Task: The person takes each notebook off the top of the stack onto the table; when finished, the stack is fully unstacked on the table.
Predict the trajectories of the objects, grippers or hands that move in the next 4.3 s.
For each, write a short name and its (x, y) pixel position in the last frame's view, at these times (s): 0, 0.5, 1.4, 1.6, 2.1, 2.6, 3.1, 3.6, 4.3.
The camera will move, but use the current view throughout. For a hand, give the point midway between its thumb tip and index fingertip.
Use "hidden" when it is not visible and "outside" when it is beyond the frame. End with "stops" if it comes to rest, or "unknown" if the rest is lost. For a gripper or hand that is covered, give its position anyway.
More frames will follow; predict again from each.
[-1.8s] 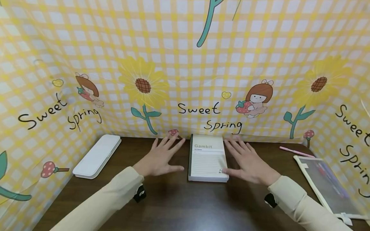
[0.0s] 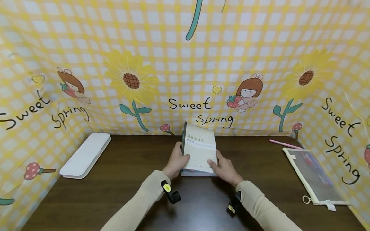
beige Gambit notebook: (200, 147) (165, 146) (122, 155) (123, 156) (124, 157) (121, 158) stops
left hand: (181, 148) (144, 149) (101, 159) (101, 163) (103, 166) (155, 146) (181, 154) (182, 154) (185, 146)

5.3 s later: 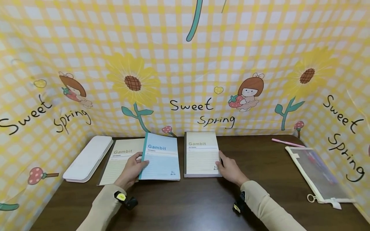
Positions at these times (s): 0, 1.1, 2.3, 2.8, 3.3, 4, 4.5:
beige Gambit notebook: (202, 153) (202, 153) (203, 153) (206, 153) (222, 153) (242, 155) (242, 157)
left hand: (143, 156) (174, 152) (183, 158) stops
right hand: (211, 155) (211, 155) (211, 155) (214, 156) (231, 156) (249, 160) (249, 162)

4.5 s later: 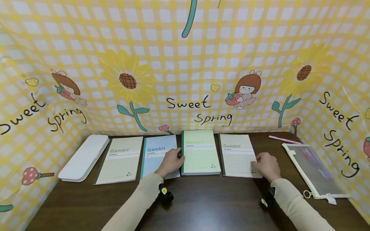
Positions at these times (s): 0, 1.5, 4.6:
green Gambit notebook: (200, 151) (200, 149) (105, 215)
left hand: (179, 154) (180, 147) (86, 205)
right hand: (246, 160) (206, 162) (207, 160)

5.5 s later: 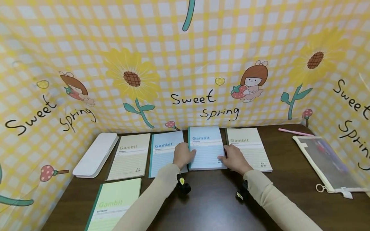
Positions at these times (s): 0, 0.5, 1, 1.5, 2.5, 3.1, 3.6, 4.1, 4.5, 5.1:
blue Gambit notebook: (206, 147) (206, 147) (207, 145) (207, 144) (169, 188) (167, 206) stops
left hand: (186, 150) (186, 151) (188, 141) (189, 141) (147, 189) (144, 218) (145, 212) (181, 156) stops

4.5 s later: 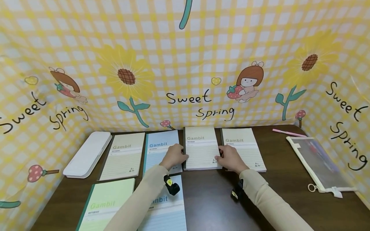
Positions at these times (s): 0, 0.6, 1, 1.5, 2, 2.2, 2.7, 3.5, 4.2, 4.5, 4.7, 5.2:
beige Gambit notebook: (202, 147) (202, 147) (204, 147) (207, 149) (216, 178) (217, 194) (214, 202) stops
right hand: (209, 152) (209, 155) (212, 151) (216, 154) (226, 183) (228, 200) (228, 211) (227, 216) (209, 153) (206, 152) (207, 152) (212, 146)

